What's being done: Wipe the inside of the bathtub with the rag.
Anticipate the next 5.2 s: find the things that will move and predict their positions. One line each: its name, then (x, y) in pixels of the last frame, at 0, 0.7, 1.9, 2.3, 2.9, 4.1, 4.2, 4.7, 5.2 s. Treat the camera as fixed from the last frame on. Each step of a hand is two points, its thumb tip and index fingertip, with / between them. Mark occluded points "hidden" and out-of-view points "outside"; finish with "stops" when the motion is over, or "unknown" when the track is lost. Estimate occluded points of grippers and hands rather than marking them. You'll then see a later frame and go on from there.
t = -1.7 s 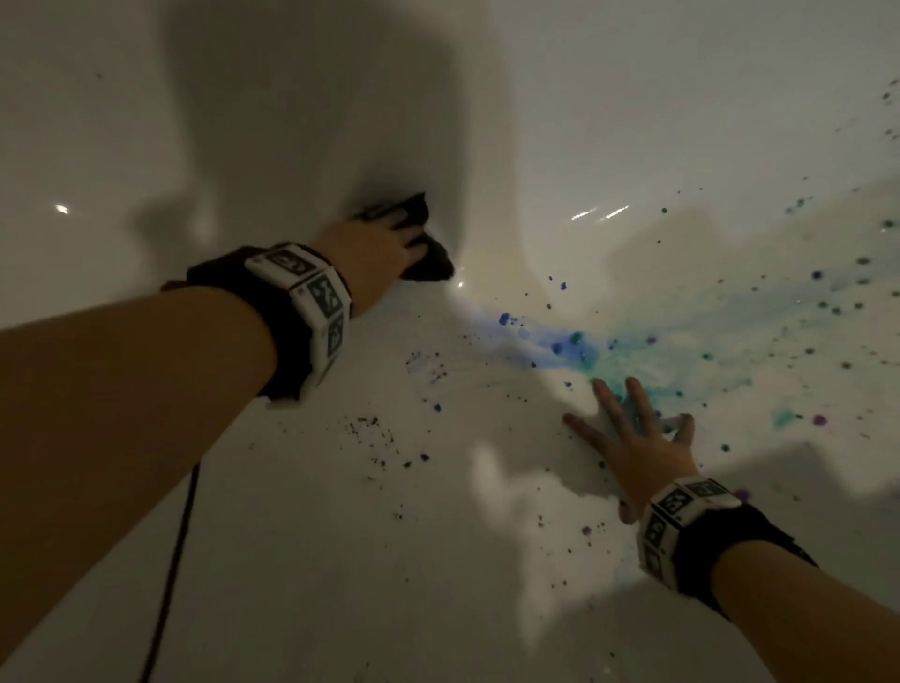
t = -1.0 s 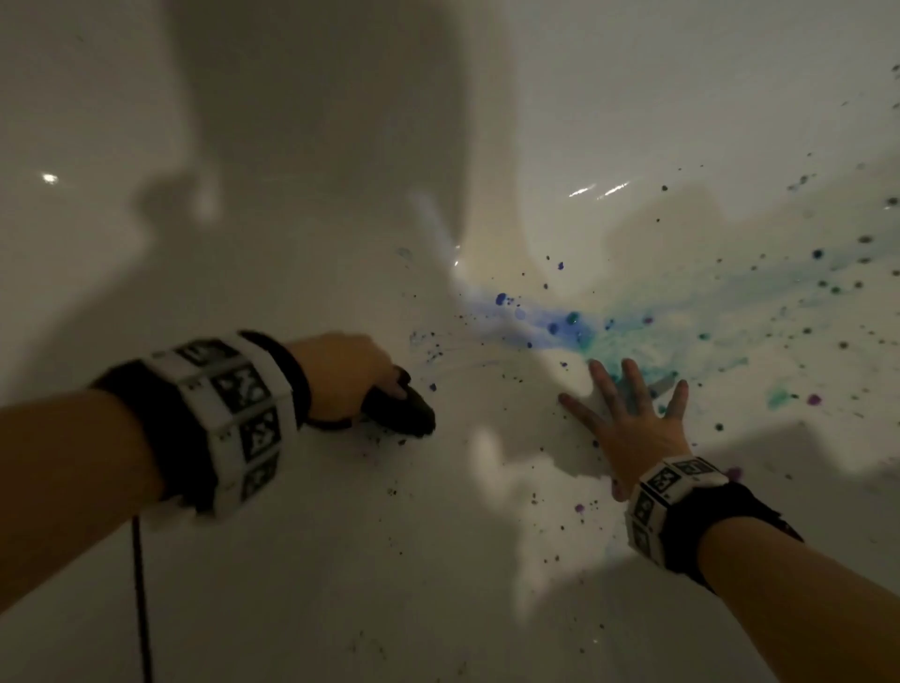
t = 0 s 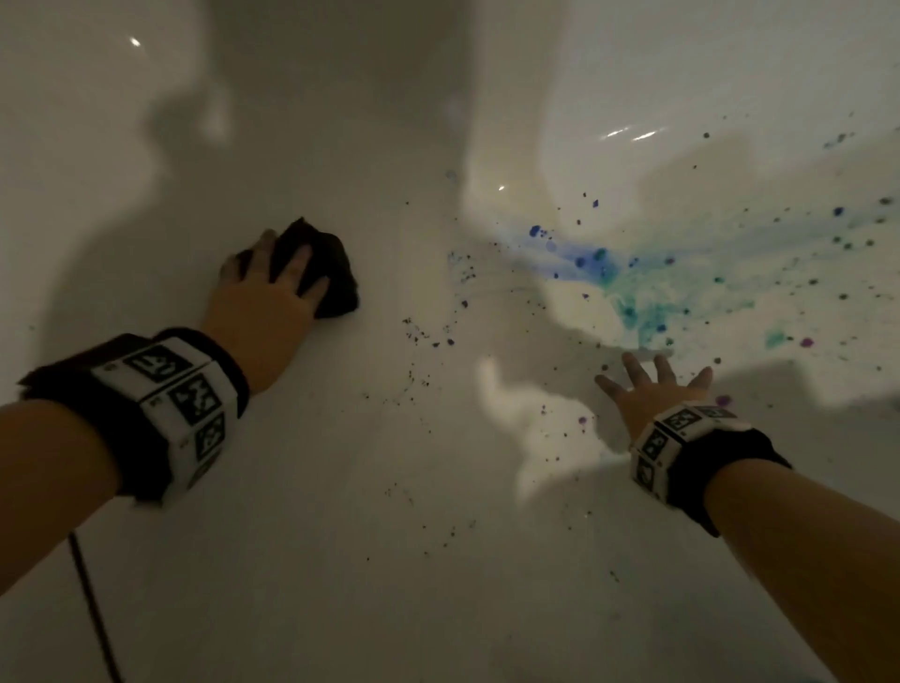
black rag: (307, 268) (344, 465) (373, 536) (445, 546) (442, 572) (482, 659) (493, 614) (352, 456) (489, 407)
left hand: (294, 317)/(326, 270) (328, 498)/(348, 420) (417, 604)/(413, 577) (494, 630)/(474, 579) (284, 472)/(275, 324) (313, 459)/(275, 306) (316, 460)/(276, 305) (320, 446)/(270, 302) (307, 442)/(279, 304)
right hand: (629, 446)/(598, 376) (628, 482)/(586, 405) (613, 485)/(595, 423) (494, 552)/(485, 495) (444, 547)/(436, 483) (468, 634)/(439, 603) (483, 584)/(460, 549) (355, 439)/(336, 411) (491, 371)/(490, 372)

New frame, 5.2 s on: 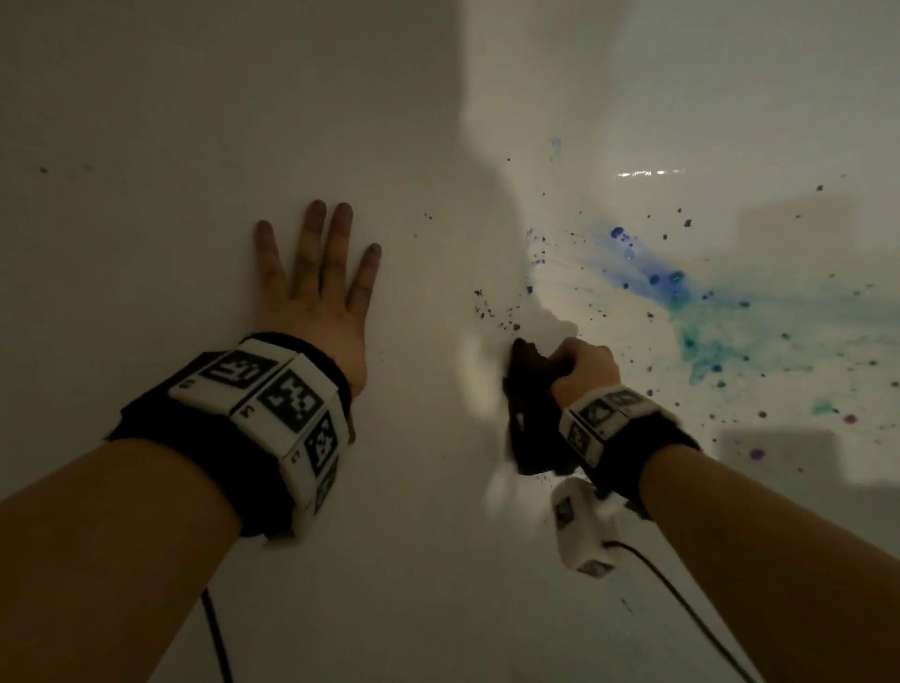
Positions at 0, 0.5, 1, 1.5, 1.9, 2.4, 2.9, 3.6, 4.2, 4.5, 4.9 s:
black rag: (534, 406) (412, 350) (525, 359) (465, 253) (471, 481) (520, 334) (574, 109) (665, 126) (541, 295) (653, 132) (560, 263)
left hand: (348, 402)/(360, 233) (370, 383)/(369, 234) (381, 342)/(360, 168) (388, 337)/(341, 155) (394, 337)/(343, 151) (426, 323)/(408, 159) (448, 326)/(406, 155) (461, 334)/(412, 156) (458, 329)/(416, 153) stops
right hand: (546, 369)/(545, 370) (430, 305)/(416, 290) (544, 345)/(530, 323) (502, 218)/(499, 214) (470, 432)/(460, 429) (545, 305)/(532, 300) (568, 82)/(584, 65) (672, 130)/(697, 90) (536, 297)/(527, 288) (671, 122)/(668, 108) (550, 272)/(548, 236)

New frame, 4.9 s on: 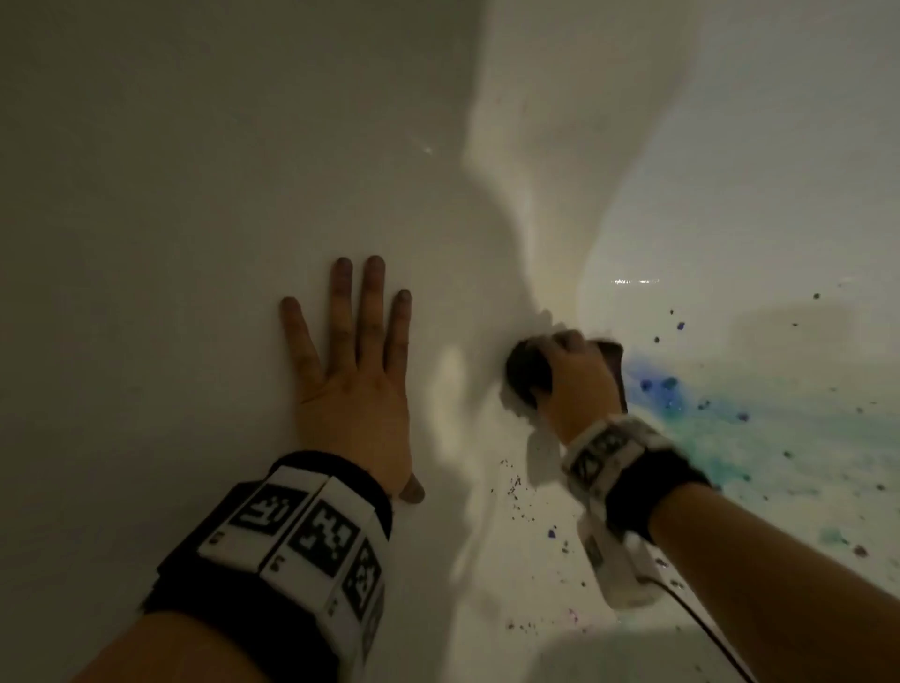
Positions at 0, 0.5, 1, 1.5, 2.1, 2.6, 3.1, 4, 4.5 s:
black rag: (546, 370) (570, 385) (569, 570) (444, 410) outside (587, 563) outside hidden hidden
left hand: (435, 477)/(386, 282) (444, 480)/(390, 281) (444, 484)/(396, 278) (383, 567)/(392, 386) outside/(425, 530) outside/(427, 530) (385, 638)/(442, 524) unknown
right hand: (534, 382)/(532, 338) (552, 365)/(553, 375) (559, 620)/(533, 588) (447, 448)/(426, 406) outside (578, 529)/(584, 495) outside unknown

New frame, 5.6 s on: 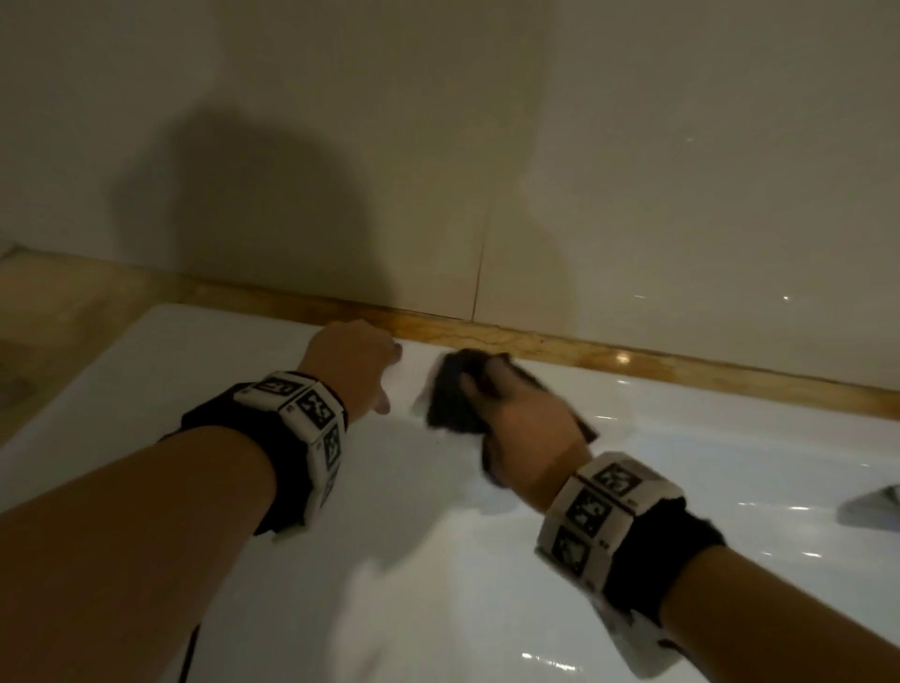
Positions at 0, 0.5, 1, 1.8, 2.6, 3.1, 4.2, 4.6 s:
black rag: (475, 397) (565, 406) (401, 491) (689, 410) (778, 608) outside hidden hidden
left hand: (393, 398)/(396, 344) (392, 403)/(390, 353) (377, 396)/(374, 358) (380, 417)/(378, 360) (382, 407)/(366, 368) outside unknown
right hand: (487, 451)/(469, 393) (574, 384)/(581, 325) (405, 488)/(383, 448) (687, 412)/(685, 394) (810, 624)/(774, 581) outside unknown

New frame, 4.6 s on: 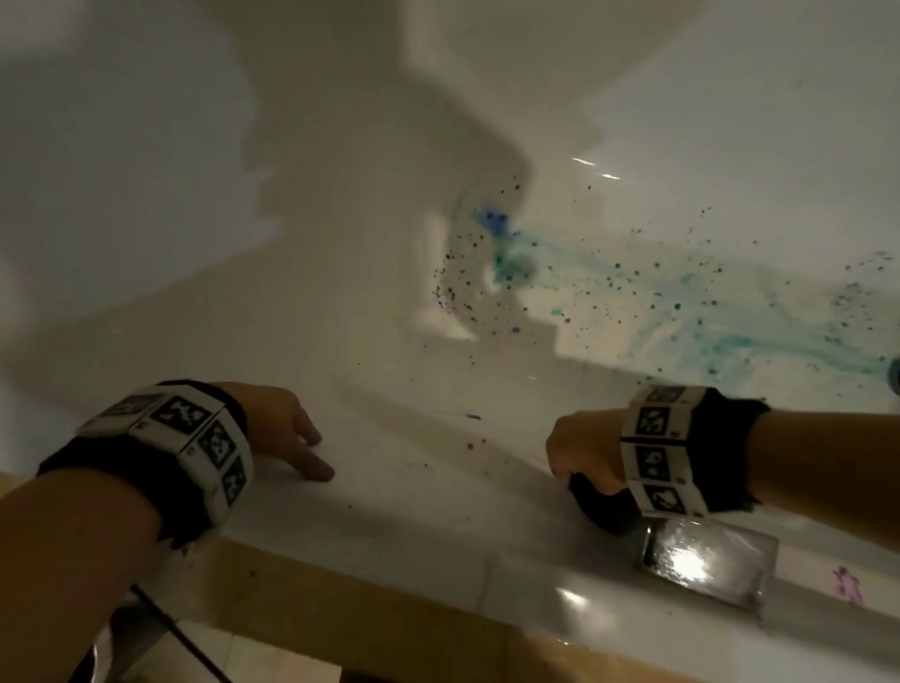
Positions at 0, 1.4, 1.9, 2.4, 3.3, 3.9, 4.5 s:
black rag: (605, 503) hidden (281, 371) (414, 477) (275, 443) (249, 392) (317, 488)
left hand: (335, 471)/(320, 437) (270, 458)/(274, 421) (229, 433)/(242, 406) (209, 430)/(231, 405) (171, 423)/(206, 385) (167, 415)/(202, 391) (181, 419)/(214, 399)

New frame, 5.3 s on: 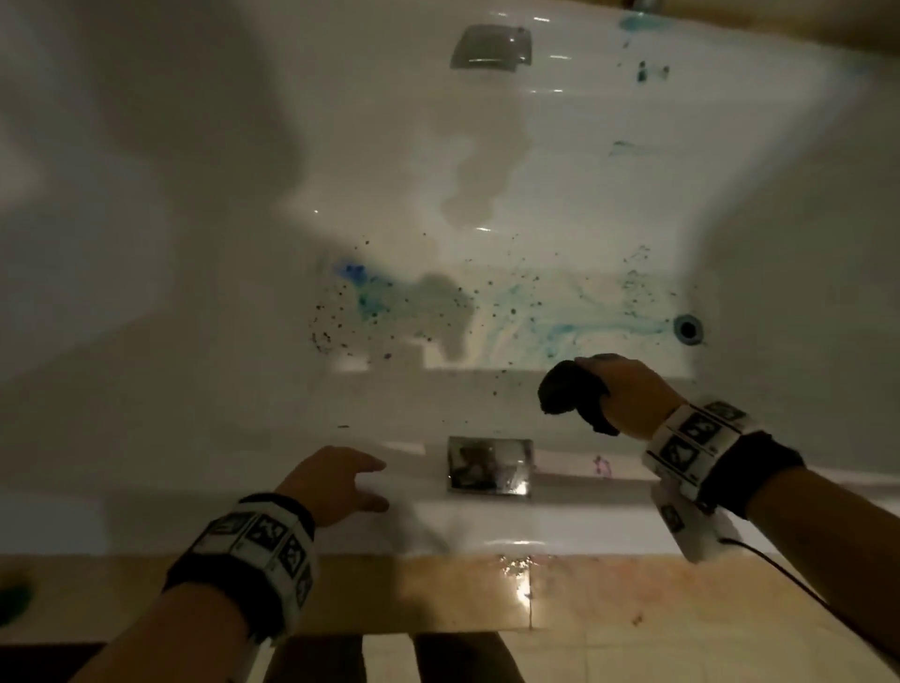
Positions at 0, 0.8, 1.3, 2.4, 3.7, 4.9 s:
black rag: (577, 391) (785, 451) (881, 446) (724, 431) (549, 430) (530, 423)
left hand: (394, 501)/(387, 457) (457, 522)/(439, 463) (554, 504)/(480, 445) (545, 478)/(508, 430) (430, 418)/(440, 402) (507, 412)/(499, 397)
right hand: (580, 393)/(562, 381) (781, 452)/(794, 455) (881, 453)/(849, 434) (729, 416)/(726, 414) (537, 414)/(531, 411) (518, 401)/(511, 397)

